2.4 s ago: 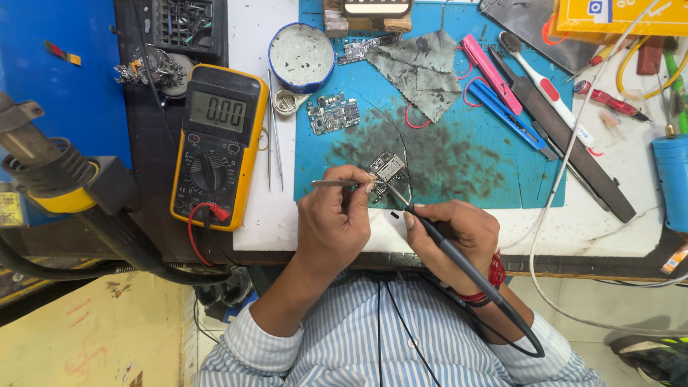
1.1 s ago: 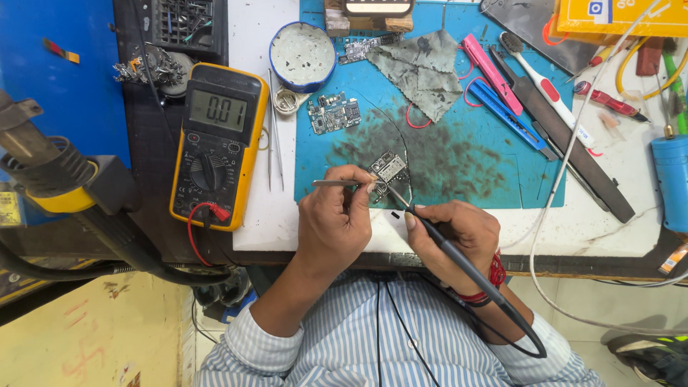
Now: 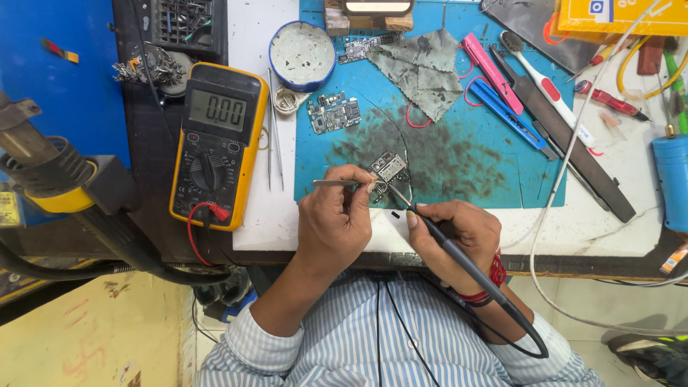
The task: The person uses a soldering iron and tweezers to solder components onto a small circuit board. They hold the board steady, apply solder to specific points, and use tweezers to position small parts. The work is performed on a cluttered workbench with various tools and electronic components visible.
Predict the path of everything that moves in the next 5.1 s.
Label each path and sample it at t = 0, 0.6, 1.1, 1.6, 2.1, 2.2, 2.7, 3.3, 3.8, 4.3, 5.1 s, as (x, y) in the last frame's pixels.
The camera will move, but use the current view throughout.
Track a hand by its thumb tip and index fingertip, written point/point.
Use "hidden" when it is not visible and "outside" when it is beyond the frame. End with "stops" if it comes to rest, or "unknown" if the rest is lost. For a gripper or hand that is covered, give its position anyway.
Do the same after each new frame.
black soldering iron: (457, 256) (457, 253) (439, 244) (420, 229) (463, 245) (464, 246) (470, 254) stops
right hand: (412, 216)/(422, 208) (412, 215)/(422, 207) (408, 202)/(413, 183) (394, 188)/(395, 161) (426, 210)/(428, 194) (424, 210)/(427, 196) (422, 217)/(430, 212) (418, 214)/(424, 208) stops

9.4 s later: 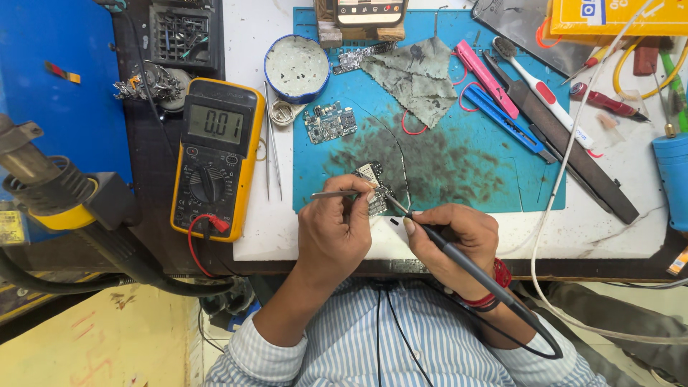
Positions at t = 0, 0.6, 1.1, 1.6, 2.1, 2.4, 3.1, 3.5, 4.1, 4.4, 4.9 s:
black soldering iron: (458, 258) (472, 256) (502, 286) (426, 241) (462, 242) (463, 254) stops
metal tweezers: (341, 193) (340, 191) (330, 189) (316, 193) (334, 197) (333, 198) (335, 198) stops
left hand: (367, 193)/(362, 185) (366, 189)/(361, 182) (360, 187)/(355, 180) (356, 188)/(348, 181) (363, 191)/(359, 184) stops
right hand: (411, 223)/(418, 216) (429, 223)/(438, 213) (451, 245)/(466, 221) (400, 200)/(391, 173) (426, 211)/(432, 191) (413, 221)/(421, 213) stops

